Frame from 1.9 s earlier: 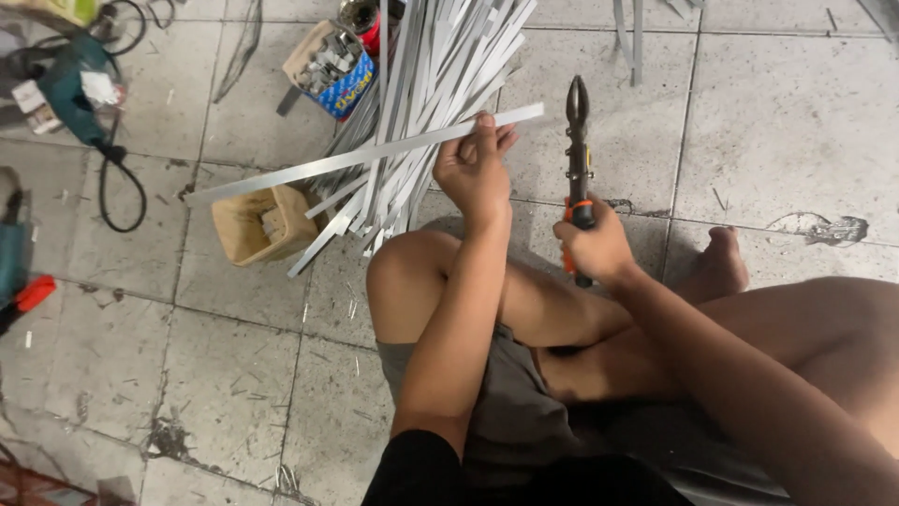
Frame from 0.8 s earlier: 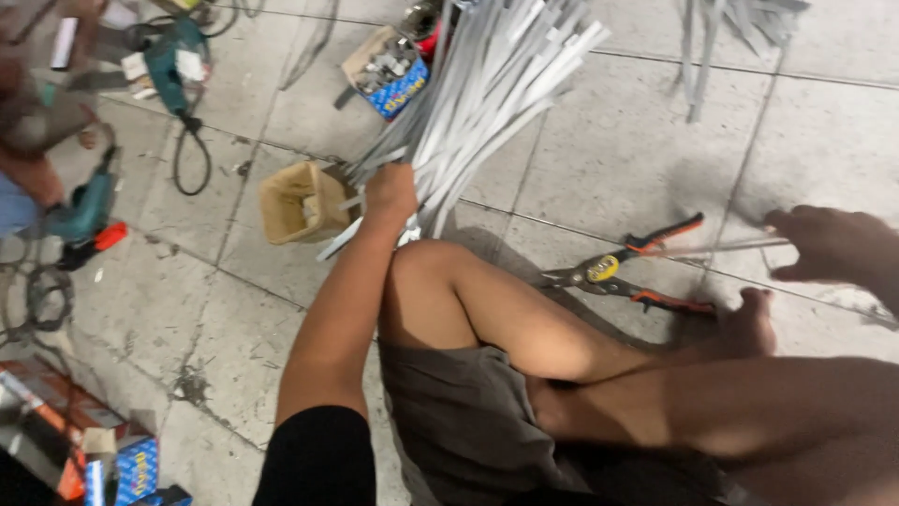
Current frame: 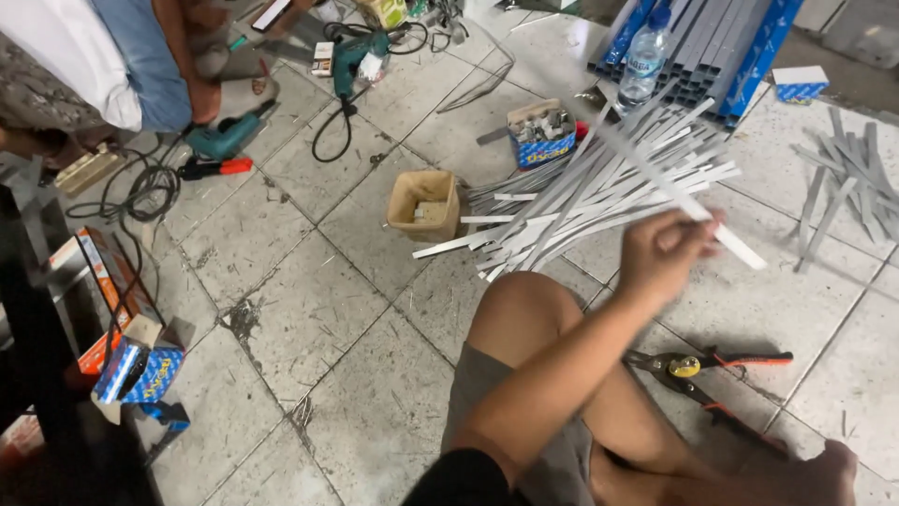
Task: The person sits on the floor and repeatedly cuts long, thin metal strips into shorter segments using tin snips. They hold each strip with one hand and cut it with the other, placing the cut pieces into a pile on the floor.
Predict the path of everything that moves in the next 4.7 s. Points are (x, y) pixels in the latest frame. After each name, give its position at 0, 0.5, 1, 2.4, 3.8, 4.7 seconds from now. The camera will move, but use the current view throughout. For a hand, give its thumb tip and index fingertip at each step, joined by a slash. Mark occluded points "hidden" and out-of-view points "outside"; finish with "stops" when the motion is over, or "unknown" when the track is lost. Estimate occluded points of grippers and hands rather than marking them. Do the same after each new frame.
long thin metal strip: (755, 324) (729, 272) (755, 297) (698, 259) (684, 267) (667, 271)
short thin metal strip: (639, 162) (614, 232) (623, 249) (632, 224) (636, 245) (621, 248)
left hand: (714, 224)/(711, 230) (689, 255)/(692, 260) (731, 296)/(736, 293) (535, 165)/(500, 147) (489, 176)/(477, 169) (485, 175)/(473, 166)

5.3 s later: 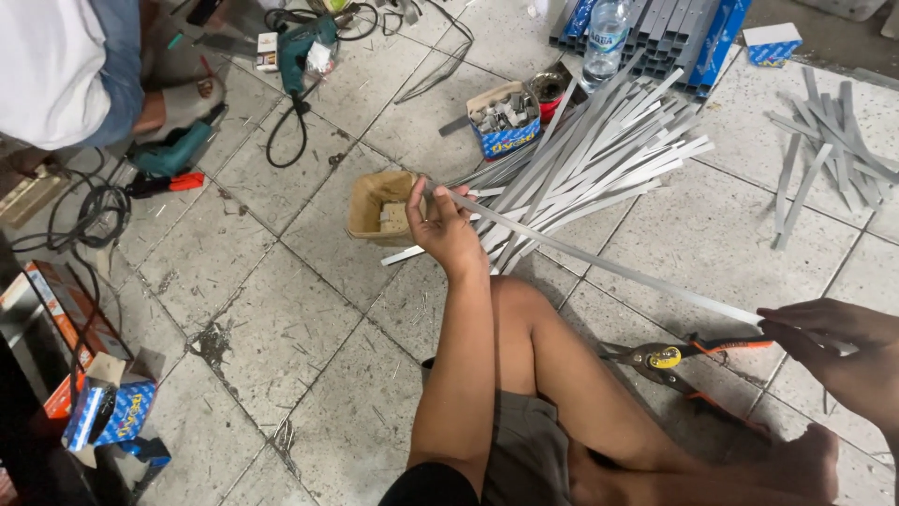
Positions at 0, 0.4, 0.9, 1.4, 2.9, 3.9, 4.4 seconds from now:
tin snips with orange and black handles: (671, 363) (671, 363) (671, 363) (671, 363) (671, 363) (663, 314) (660, 296)
long thin metal strip: (639, 277) (638, 276) (634, 267) (708, 286) (724, 250) (720, 231) (714, 230)
short thin metal strip: (593, 260) (594, 258) (591, 251) (590, 243) (512, 203) (488, 184) (485, 186)
left hand: (437, 189)/(423, 180) (438, 188)/(425, 179) (438, 184)/(419, 177) (439, 186)/(421, 179) (649, 235)/(644, 236) (638, 216)/(632, 214) (638, 216)/(632, 215)
right hand: (771, 325)/(766, 314) (772, 319)/(770, 308) (776, 311)/(780, 304) (782, 313)/(784, 304) (679, 386)/(683, 318) (624, 353)/(626, 346) (615, 335)/(618, 328)

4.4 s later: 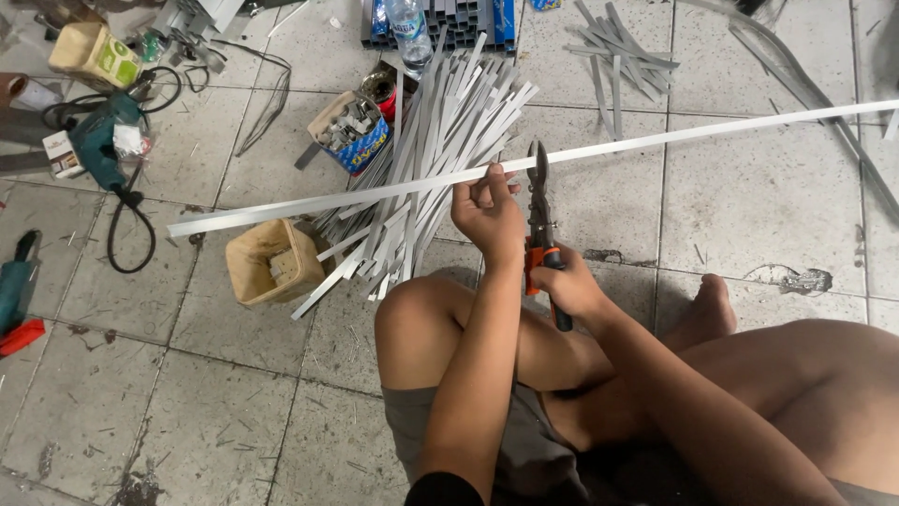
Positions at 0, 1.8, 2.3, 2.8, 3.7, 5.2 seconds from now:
tin snips with orange and black handles: (541, 228) (594, 260) (603, 251) stops
long thin metal strip: (562, 156) (562, 116) (562, 116) (570, 136) (591, 183) (536, 201)
short thin metal strip: (351, 198) (374, 157) (369, 158) (331, 94) (349, 241) (386, 191)
left hand: (495, 169)/(490, 170) (364, 238)/(363, 240) (345, 249)/(347, 253) (385, 203)/(380, 196) (453, 208)/(459, 207) (522, 207)/(525, 219)
right hand: (526, 278)/(526, 272) (630, 284)/(621, 244) unknown

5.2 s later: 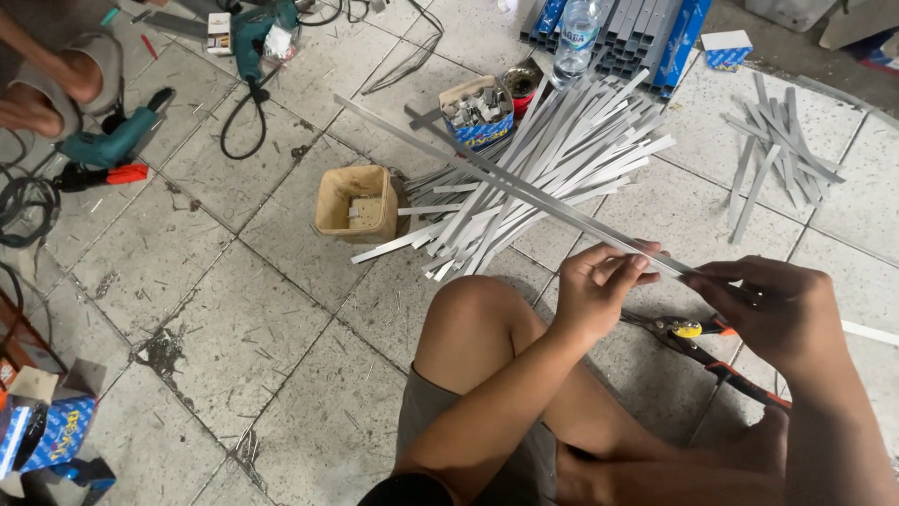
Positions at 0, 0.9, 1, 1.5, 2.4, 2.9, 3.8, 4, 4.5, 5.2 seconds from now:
long thin metal strip: (660, 263) (640, 250) (637, 253) (638, 257) (632, 258) (632, 255) (633, 255) (628, 256) (622, 254) (635, 254)
short thin metal strip: (513, 190) (552, 216) (560, 223) (575, 234) (580, 235) (579, 230) (580, 231) (578, 233) (574, 232) (578, 225)
left hand: (643, 263)/(640, 275) (471, 177)/(436, 155) (455, 174)/(410, 157) (456, 171)/(395, 147) (452, 173)/(403, 150) (454, 172)/(404, 150) (453, 173)/(408, 154) (451, 173)/(402, 156) (450, 173)/(404, 157) (501, 184)/(499, 184)
right hand: (694, 287)/(699, 279) (745, 293)/(757, 301) (748, 299)/(759, 310) (759, 309)/(772, 319) (760, 308)/(776, 320) (763, 298)/(760, 297) (760, 300)/(766, 301) (756, 299)/(760, 299) (752, 300)/(752, 298) (750, 294)/(754, 293)

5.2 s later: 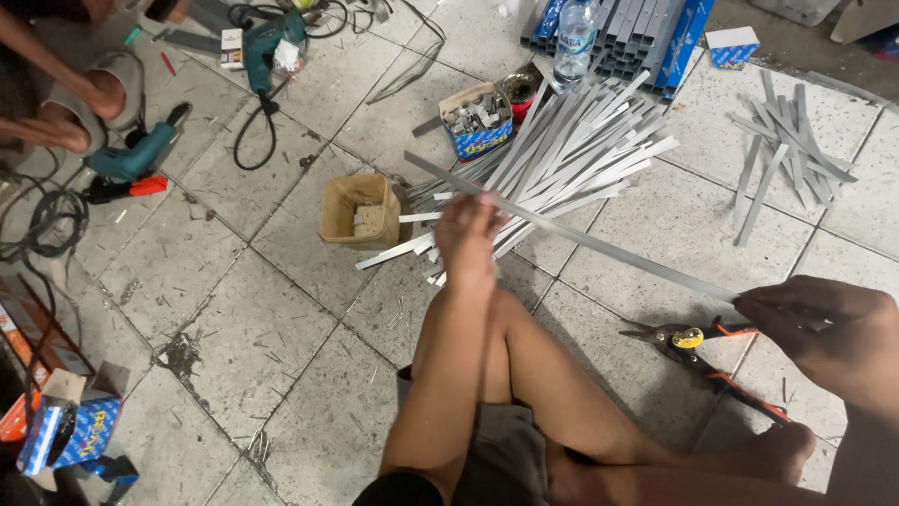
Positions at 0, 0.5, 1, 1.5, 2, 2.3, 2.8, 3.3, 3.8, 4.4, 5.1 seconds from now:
tin snips with orange and black handles: (694, 346) (694, 346) (694, 346) (694, 346) (657, 320) (632, 324) (624, 300) (614, 292) (661, 286) (680, 345) (680, 345)
long thin metal strip: (632, 260) (657, 268) (653, 274) (655, 248) (648, 225) (651, 224) (652, 219) (641, 220) (842, 240) (842, 240) (897, 254)
short thin metal strip: (569, 233) (558, 223) (514, 229) (455, 220) (431, 201) (442, 200) (443, 197) (445, 195) (430, 139) (511, 161) (426, 111)
left hand: (492, 193)/(490, 193) (650, 268)/(645, 262) (629, 265)/(622, 268) (595, 242)/(589, 242) (587, 227)/(581, 221) (590, 226)/(584, 219) (594, 221)/(586, 215) (595, 220)/(587, 213) (566, 212)/(558, 202) (451, 237)/(451, 233) (529, 205)/(527, 196)
right hand: (746, 303)/(750, 302) (720, 298)/(723, 295) (690, 289)/(694, 278) (736, 421)/(745, 316) (652, 380)/(657, 358) (614, 371)/(618, 367) (598, 347)/(596, 346) (585, 337)/(587, 334) (613, 325)/(621, 326) (723, 328)/(758, 287) outside

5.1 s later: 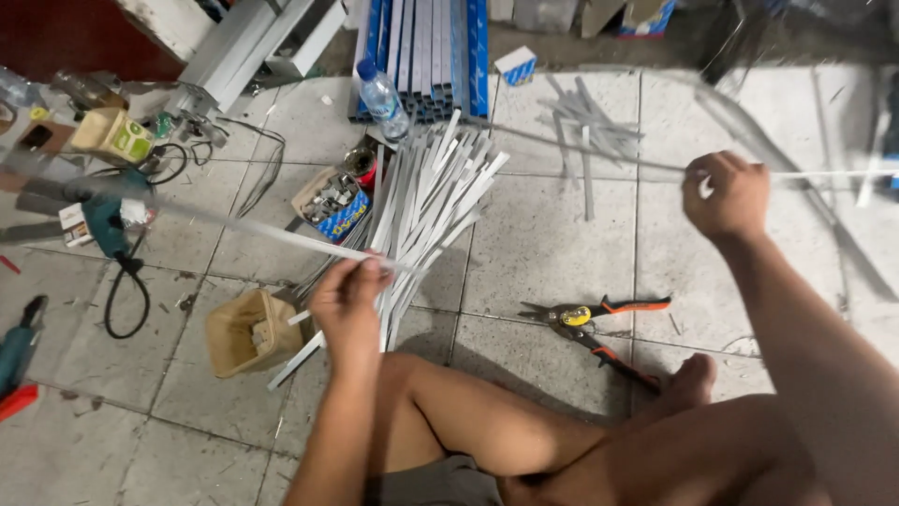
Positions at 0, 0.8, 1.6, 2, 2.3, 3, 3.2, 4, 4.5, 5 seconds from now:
long thin metal strip: (702, 171) (564, 264) (525, 264) (494, 261) (491, 265) (489, 262) (490, 263) (490, 268) (553, 271) (524, 232)
short thin metal strip: (239, 225) (329, 310) (383, 294) (416, 280) (424, 285) (430, 280) (430, 281) (426, 283) (413, 291) (314, 299)
left hand: (378, 264)/(374, 256) (449, 283)/(451, 283) (467, 289)/(474, 292) (318, 288)/(274, 289) (294, 292)/(240, 292) (295, 291)/(245, 288) (295, 291)/(245, 287) (303, 289)/(250, 290) (493, 284)/(489, 281) (431, 262)/(425, 258)
right hand: (696, 178)/(690, 177) (577, 275)/(558, 276) (547, 278)/(550, 271) (586, 271)/(589, 270) (599, 271)/(601, 267) (607, 266)/(605, 261) (603, 267)/(601, 263) (596, 269)/(598, 262) (581, 276)/(580, 270) (568, 340)/(577, 274)

